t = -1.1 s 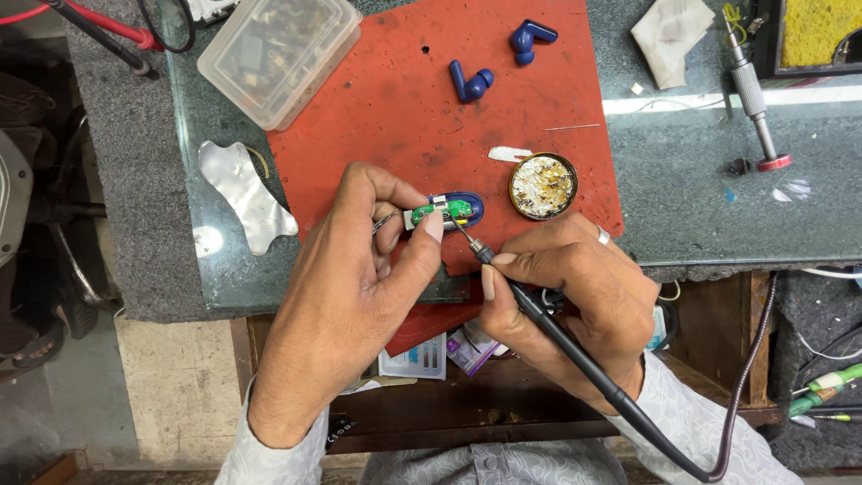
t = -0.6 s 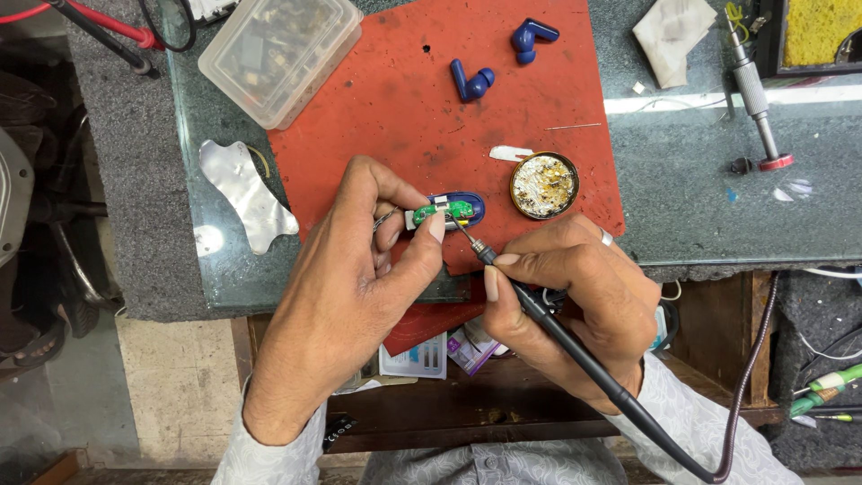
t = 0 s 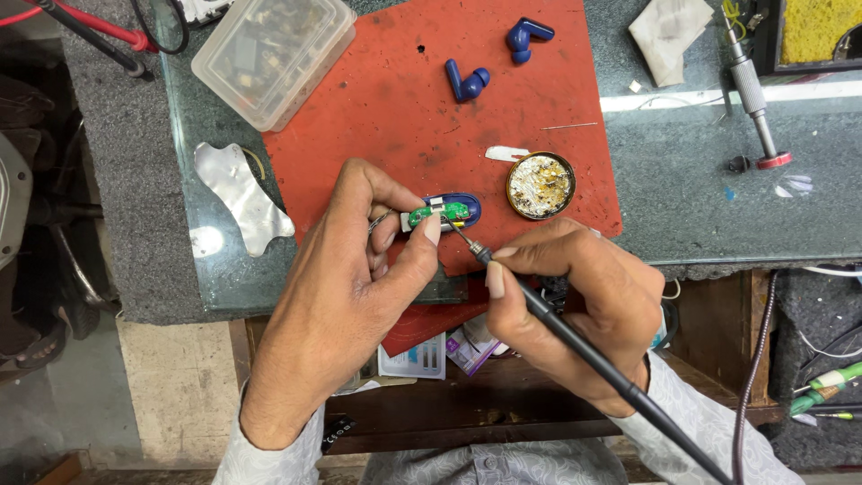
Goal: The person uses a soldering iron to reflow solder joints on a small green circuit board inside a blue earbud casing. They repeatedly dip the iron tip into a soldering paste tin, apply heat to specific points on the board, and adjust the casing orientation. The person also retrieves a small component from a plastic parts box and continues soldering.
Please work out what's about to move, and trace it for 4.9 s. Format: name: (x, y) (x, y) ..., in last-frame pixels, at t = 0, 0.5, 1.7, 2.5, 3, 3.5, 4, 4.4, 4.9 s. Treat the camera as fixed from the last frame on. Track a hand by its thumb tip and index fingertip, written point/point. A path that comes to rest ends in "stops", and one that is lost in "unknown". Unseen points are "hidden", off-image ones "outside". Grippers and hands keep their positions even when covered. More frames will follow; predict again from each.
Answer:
black soldering iron: (582, 348) (592, 336) (589, 338) (580, 343) (550, 354) (544, 357) (600, 322) (527, 284) (565, 303)
blue earbud casing with green circuit board: (443, 213) (442, 212) (441, 213) (442, 214) (442, 214) (442, 215) (441, 216) (440, 219) (458, 251)
left hand: (437, 223)/(406, 214) (434, 222)/(405, 214) (437, 224)/(406, 215) (436, 226)/(406, 218) (436, 226)/(407, 217) (435, 226)/(405, 217) (433, 231)/(404, 219) (432, 238)/(406, 221) (425, 273)/(397, 235)
right hand: (494, 267)/(519, 259) (502, 261)/(524, 255) (509, 261)/(530, 254) (499, 267)/(521, 258) (476, 274)/(504, 266) (471, 275)/(494, 270) (529, 245)/(542, 220) (455, 237)/(467, 191) (468, 271)/(495, 220)

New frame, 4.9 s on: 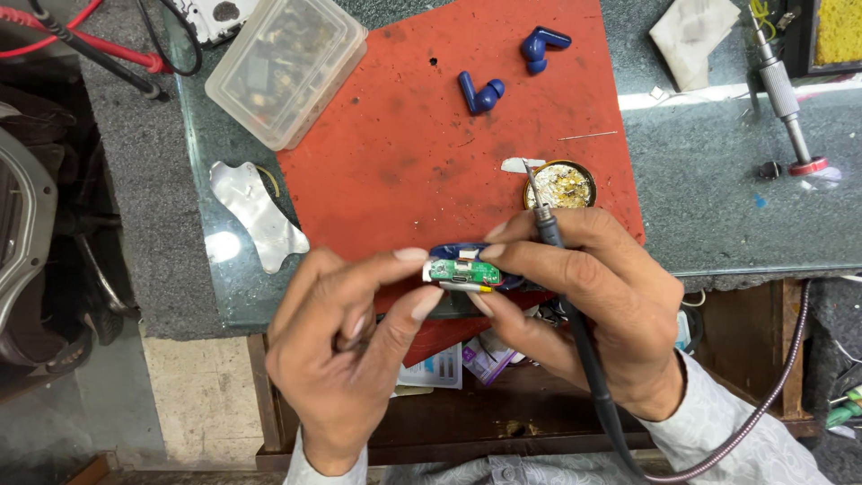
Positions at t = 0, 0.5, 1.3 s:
black soldering iron: (576, 323) (583, 360) (585, 366)
blue earbud casing with green circuit board: (466, 269) (465, 300) (469, 304)
left hand: (433, 290)/(405, 254) (449, 326)/(428, 294) (453, 324)/(431, 283)
right hand: (477, 290)/(503, 240) (473, 325)/(500, 274) (474, 327)/(506, 277)

